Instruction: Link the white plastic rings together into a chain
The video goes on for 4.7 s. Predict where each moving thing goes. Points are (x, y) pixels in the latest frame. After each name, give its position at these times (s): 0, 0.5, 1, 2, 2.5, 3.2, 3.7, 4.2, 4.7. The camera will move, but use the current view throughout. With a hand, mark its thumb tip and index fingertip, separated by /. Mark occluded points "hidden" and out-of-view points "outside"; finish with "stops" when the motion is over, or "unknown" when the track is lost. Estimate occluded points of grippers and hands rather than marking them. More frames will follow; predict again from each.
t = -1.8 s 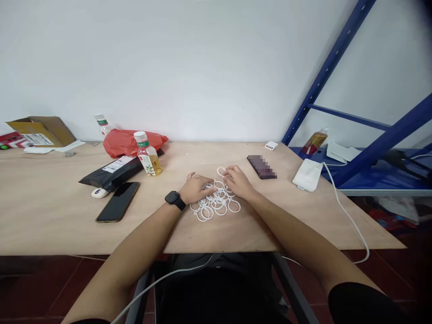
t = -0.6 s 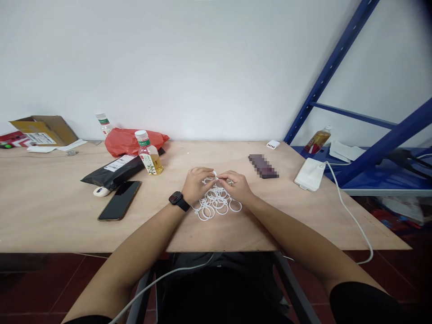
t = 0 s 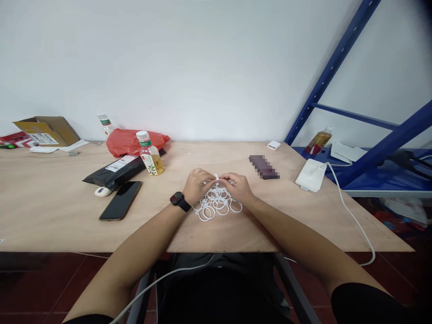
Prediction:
white plastic ring: (217, 178) (218, 178) (218, 166) (213, 162) stops
white plastic ring: hidden hidden hidden (213, 180) (214, 181) (213, 180) (220, 168) stops
left hand: (219, 180)/(216, 181) (218, 177)/(217, 178) (206, 178)/(206, 178) (214, 178)/(215, 179) (214, 177)/(216, 180) (214, 175)/(213, 177) (206, 178)/(208, 179) (209, 183)/(211, 185) (212, 177)/(215, 177)
right hand: (220, 179)/(218, 178) (221, 177)/(218, 174) (221, 170)/(218, 165) (215, 177)/(213, 178) (217, 177)/(214, 178) (217, 176)/(215, 177) (224, 166)/(223, 164) (212, 183)/(213, 184) (215, 177)/(214, 179)

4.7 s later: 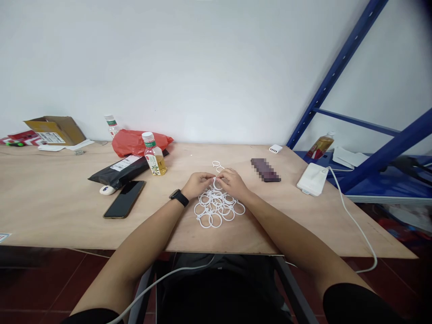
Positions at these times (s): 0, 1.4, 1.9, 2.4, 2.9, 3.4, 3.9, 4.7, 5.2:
white plastic ring: (217, 183) (217, 178) (218, 173) (217, 174) hidden hidden hidden hidden hidden
white plastic ring: hidden hidden hidden (206, 187) (209, 179) (213, 178) (215, 179) (217, 176) (217, 174)
left hand: (215, 179)/(217, 178) (217, 178)/(216, 179) (212, 174)/(214, 173) (208, 185)/(208, 186) (208, 173)/(209, 175) (210, 176)/(211, 180) (215, 176)/(214, 176) (211, 179)/(213, 176) (208, 190)/(209, 191)

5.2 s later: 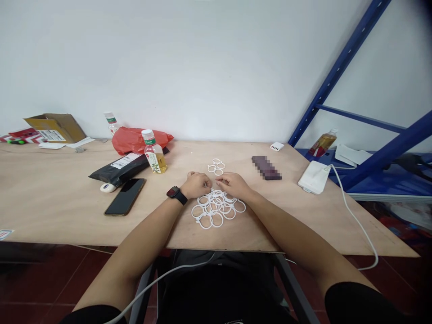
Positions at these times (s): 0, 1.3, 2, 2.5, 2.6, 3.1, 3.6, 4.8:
white plastic ring: (207, 187) (216, 177) (226, 172) (226, 172) (226, 172) hidden hidden hidden
white plastic ring: hidden hidden (209, 182) (217, 181) (217, 181) (217, 182) (217, 181) (219, 173)
left hand: (209, 188)/(210, 189) (215, 173)/(214, 175) (208, 177)/(210, 177) (212, 179)/(215, 180) (212, 180)/(215, 180) (212, 183)/(215, 182) (215, 175)/(213, 174) (216, 175)/(217, 170)
right hand: (218, 182)/(215, 180) (219, 173)/(217, 174) (218, 182)/(213, 180) (217, 179)/(213, 179) (216, 179)/(212, 178) (216, 180)/(215, 175) (217, 177)/(215, 174) (223, 171)/(221, 171)

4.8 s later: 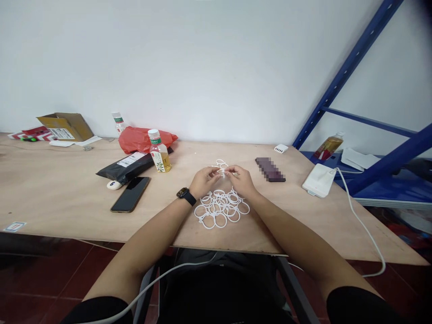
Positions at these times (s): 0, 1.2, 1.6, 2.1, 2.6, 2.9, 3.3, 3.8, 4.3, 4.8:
white plastic ring: hidden (229, 187) (224, 178) (222, 178) hidden hidden hidden hidden hidden hidden
white plastic ring: hidden hidden hidden hidden (197, 185) (201, 183) (216, 183) (220, 179) (222, 173) hidden
left hand: (220, 175)/(221, 171) (223, 189)/(222, 182) (223, 180)/(223, 179) (221, 176)/(220, 178) (201, 177)/(200, 179) (199, 180)/(200, 179) (216, 178)/(216, 178) (219, 178)/(220, 178) (217, 174)/(217, 175) (213, 191)/(214, 192)
right hand: (226, 172)/(225, 172) (236, 183)/(233, 184) (227, 180)/(225, 179) (223, 177)/(219, 176) (223, 179)/(221, 179) (222, 181)/(219, 180) (219, 179)/(216, 177) (222, 178)/(219, 176) (226, 174)/(222, 172) (225, 181)/(222, 180)

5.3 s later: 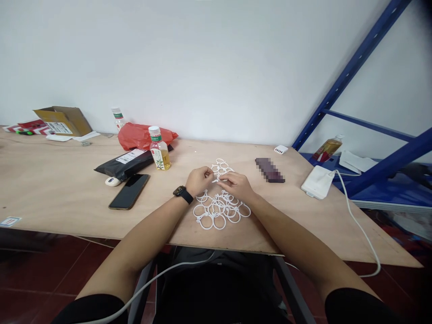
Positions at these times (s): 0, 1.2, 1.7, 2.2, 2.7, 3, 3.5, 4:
white plastic ring: (217, 180) (222, 176) (222, 176) (225, 176) hidden hidden hidden hidden
white plastic ring: hidden hidden hidden (223, 192) (219, 177) (221, 175) (224, 176) (232, 181)
left hand: (212, 175)/(213, 175) (222, 177)/(222, 177) (221, 176)/(220, 176) (222, 192)/(225, 194) (220, 177)/(220, 176) (221, 177)/(220, 172) (221, 176)/(222, 175) (203, 181)/(204, 182)
right hand: (219, 184)/(219, 180) (224, 177)/(221, 175) (225, 176)/(221, 175) (228, 174)/(223, 172) (222, 179)/(217, 175) (222, 177)/(219, 175) (225, 173)/(223, 173) (239, 177)/(233, 177)

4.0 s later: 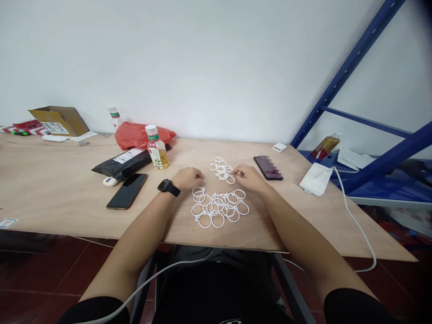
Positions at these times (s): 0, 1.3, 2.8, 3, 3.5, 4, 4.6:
white plastic ring: (198, 191) (218, 180) (214, 179) (218, 178) (219, 178) (223, 173) hidden
left hand: (201, 180)/(202, 180) (218, 178)/(219, 177) (215, 174)/(216, 175) (218, 177)/(219, 175) (219, 177)/(217, 179) (213, 186)/(219, 186) (216, 180)/(218, 180)
right hand: (238, 176)/(231, 175) (220, 178)/(217, 175) (220, 177)/(216, 175) (220, 177)/(218, 175) (221, 176)/(219, 176) (226, 172)/(223, 168) (220, 178)/(218, 176)

